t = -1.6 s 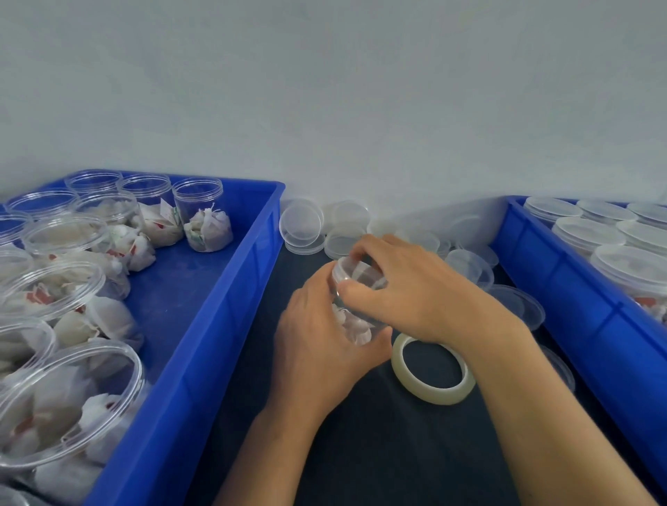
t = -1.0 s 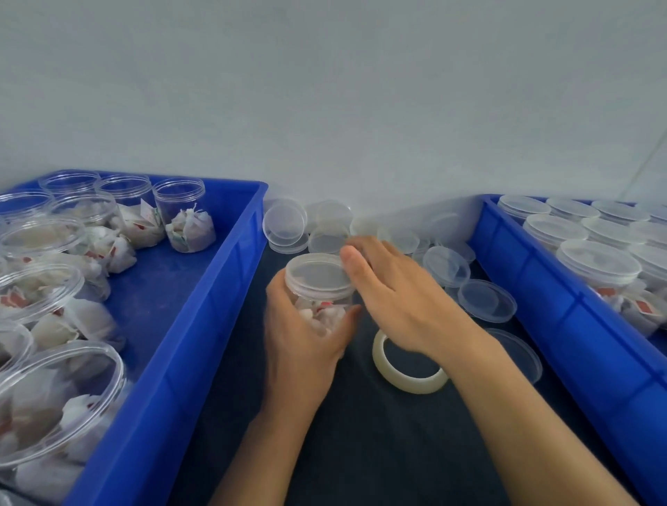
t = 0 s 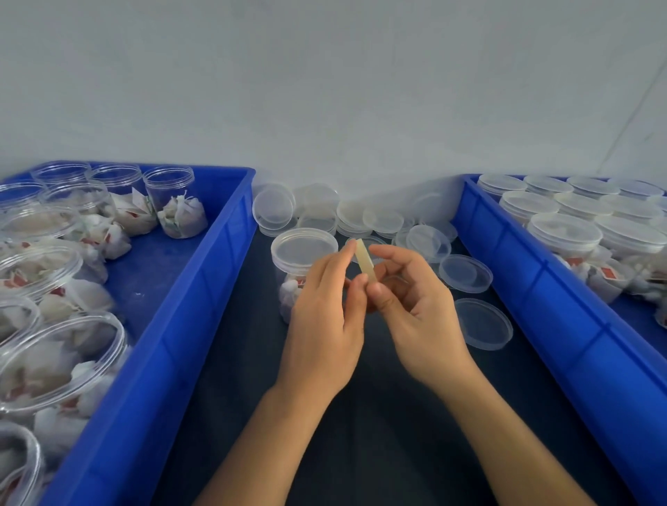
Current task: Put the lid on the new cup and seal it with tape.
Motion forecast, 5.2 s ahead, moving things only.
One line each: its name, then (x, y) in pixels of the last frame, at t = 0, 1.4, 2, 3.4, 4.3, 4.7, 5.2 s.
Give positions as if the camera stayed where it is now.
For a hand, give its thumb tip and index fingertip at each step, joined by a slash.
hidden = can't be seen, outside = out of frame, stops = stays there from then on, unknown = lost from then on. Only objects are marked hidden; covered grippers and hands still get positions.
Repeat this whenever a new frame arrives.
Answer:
roll of clear tape: (368, 267) (377, 266) (378, 269) (380, 267) (391, 268) (392, 264) (381, 277)
left hand: (357, 277)/(353, 239) (355, 282)/(351, 268) (351, 280)/(348, 255) (354, 281)/(348, 273) (357, 282)/(352, 266) (363, 287)/(360, 276) (358, 286)/(359, 284)
right hand: (372, 286)/(371, 254) (373, 293)/(377, 293) (373, 302)/(377, 301) (377, 297)/(385, 300) (377, 290)/(387, 278) (377, 290)/(382, 280) (378, 288)/(371, 279)

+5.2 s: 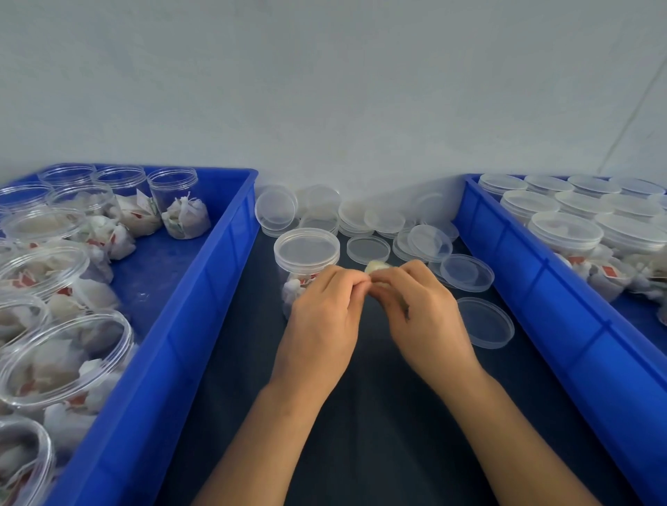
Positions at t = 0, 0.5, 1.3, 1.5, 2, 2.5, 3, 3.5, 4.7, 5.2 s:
clear plastic cup of tea bags: (303, 276) (303, 276) (329, 295) (334, 295) (341, 296) (339, 296) (332, 306) (335, 312) (346, 319) (341, 322)
translucent round plastic lid: (306, 248) (306, 248) (335, 256) (345, 264) (353, 267) (350, 265) (342, 262) (344, 265) (353, 272) (348, 273)
roll of clear tape: (382, 275) (381, 296) (388, 298) (390, 299) (398, 301) (394, 300) (386, 294) (392, 282) hidden hidden
left hand: (360, 285)/(361, 283) (355, 283)/(359, 267) (345, 286)/(297, 215) (353, 294)/(314, 220) (372, 294)/(324, 220) (367, 279)/(327, 227) (351, 274)/(320, 234) (348, 273)/(330, 245) (355, 267)/(333, 245) (328, 255)/(341, 258)
right hand: (379, 286)/(372, 277) (369, 297)/(362, 301) (379, 287)/(377, 300) (381, 286)/(379, 299) (380, 285)/(377, 295) (377, 285)/(374, 294) (382, 282)/(373, 283) (386, 277)/(380, 256) (380, 282)/(360, 266) (384, 284)/(373, 265)

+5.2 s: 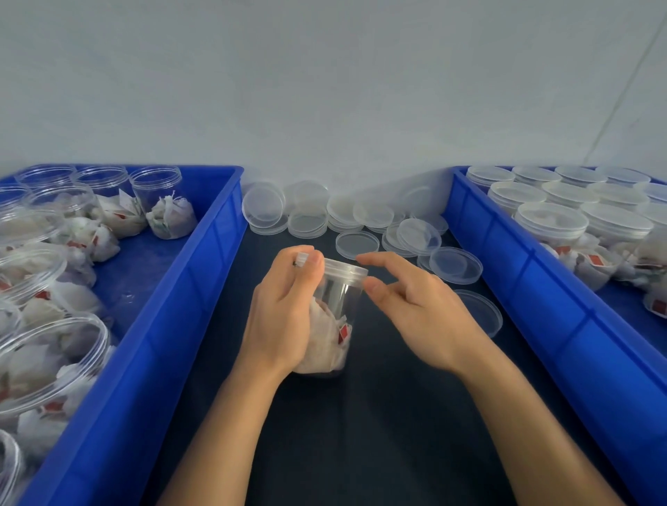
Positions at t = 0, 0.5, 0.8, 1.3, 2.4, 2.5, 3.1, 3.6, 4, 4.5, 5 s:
translucent round plastic lid: (332, 268) (340, 274) (341, 271) (326, 265) (340, 265) (340, 266) (339, 265) (345, 276) (347, 268) (336, 272) (343, 278)
left hand: (311, 251)/(325, 253) (306, 258)/(326, 248) (318, 250)/(311, 256) (335, 264)/(310, 256) (338, 258)/(321, 255) (359, 269)/(324, 252) (338, 261)/(321, 260) (332, 268)/(330, 271) (334, 260)/(314, 241) (342, 266)/(326, 247) (334, 269)/(339, 258)
right hand: (369, 278)/(358, 259) (366, 286)/(352, 261) (367, 280)/(352, 269) (371, 282)/(349, 260) (367, 278)/(368, 304) (365, 276)/(362, 299) (371, 279)/(355, 272) (366, 288)/(356, 282) (368, 277)/(357, 285) (371, 287)/(356, 275) (366, 288)/(354, 279)

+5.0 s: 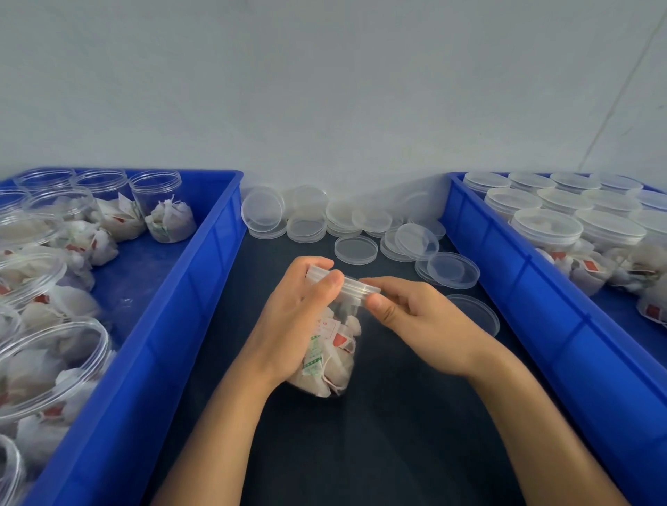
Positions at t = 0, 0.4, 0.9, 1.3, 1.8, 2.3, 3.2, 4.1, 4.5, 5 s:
clear plastic cup of tea bags: (329, 335) (336, 324) (330, 322) (329, 326) (328, 331) (329, 319) (326, 329) (329, 323) (329, 325) (327, 332)
translucent round plastic lid: (343, 283) (350, 274) (335, 272) (338, 276) (341, 280) (338, 270) (337, 276) (338, 274) (337, 274) (341, 279)
left hand: (334, 274)/(339, 263) (342, 267)/(322, 261) (332, 265)/(325, 267) (329, 263)/(328, 269) (325, 266)/(329, 267) (366, 280)/(321, 254) (334, 271)/(328, 273) (340, 267)/(326, 272) (319, 256)/(327, 275) (318, 263)/(335, 281)
right hand: (366, 293)/(353, 283) (369, 285)/(357, 291) (378, 283)/(351, 286) (375, 288)/(356, 281) (370, 291)/(350, 291) (362, 280)/(347, 288) (368, 290)/(353, 277) (377, 288)/(355, 300) (375, 289)/(359, 264) (373, 287)/(356, 301)

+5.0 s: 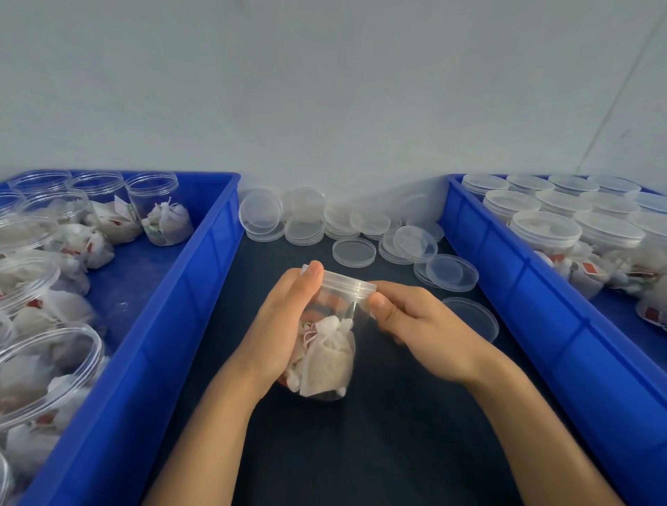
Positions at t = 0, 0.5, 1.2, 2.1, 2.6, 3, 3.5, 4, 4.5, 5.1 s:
clear plastic cup of tea bags: (325, 337) (331, 315) (326, 331) (321, 318) (310, 313) (315, 307) (314, 316) (313, 316) (317, 304) (288, 311)
translucent round plastic lid: (339, 283) (340, 271) (332, 279) (324, 274) (315, 270) (322, 273) (319, 271) (319, 272) (323, 273) (283, 265)
roll of clear tape: hidden hidden hidden hidden (366, 307) (371, 306) (376, 306) (382, 305) (386, 300) (365, 289)
left hand: (316, 267)/(333, 284) (365, 294)/(328, 260) (327, 274)/(328, 282) (355, 298)/(306, 240) (350, 284)/(301, 247) (358, 291)/(306, 249) (352, 288)/(302, 241) (351, 285)/(302, 242) (358, 289)/(302, 250) (322, 278)/(268, 251)
right hand: (371, 291)/(354, 304) (365, 291)/(345, 285) (372, 290)/(363, 293) (361, 289)/(364, 283) (357, 289)/(363, 279) (360, 294)/(378, 330) (357, 286)/(394, 320) (361, 290)/(393, 322) (366, 289)/(395, 318) (370, 277)/(389, 314)

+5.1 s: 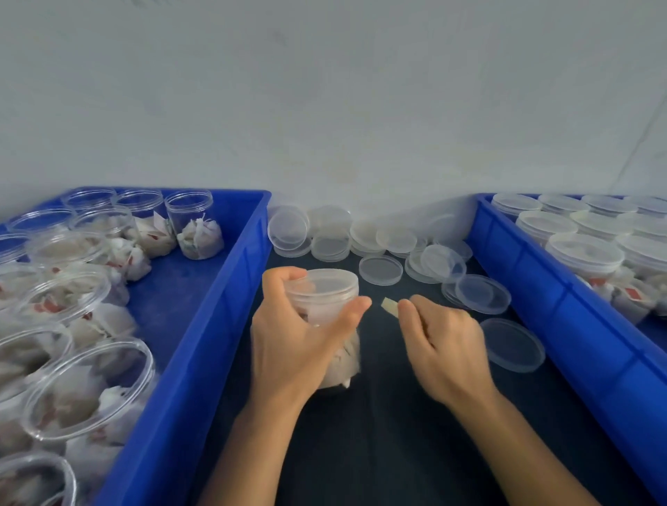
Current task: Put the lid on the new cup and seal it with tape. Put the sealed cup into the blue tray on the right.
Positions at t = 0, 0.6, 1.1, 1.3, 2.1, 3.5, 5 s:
clear plastic cup of tea bags: (326, 332) (336, 328) (351, 325) (411, 288) outside hidden hidden
translucent round plastic lid: (322, 286) (337, 293) (348, 288) (408, 249) outside hidden hidden
roll of clear tape: (397, 310) (383, 321) (409, 332) (420, 337) (467, 356) (467, 356) hidden
clear plastic cup of tea bags: (195, 225) (195, 225) (195, 225) (195, 225) (195, 225) (195, 225) (200, 170)
left hand: (361, 300)/(306, 271) (370, 321)/(326, 277) (389, 326)/(345, 271) (453, 287)/(395, 234) outside (348, 350)/(351, 348) (366, 284)/(333, 246)
right hand: (405, 300)/(424, 337) (363, 339)/(373, 354) (388, 319)/(366, 295) (431, 266)/(433, 283) outside (333, 338)/(344, 343) (233, 160)/(219, 162)

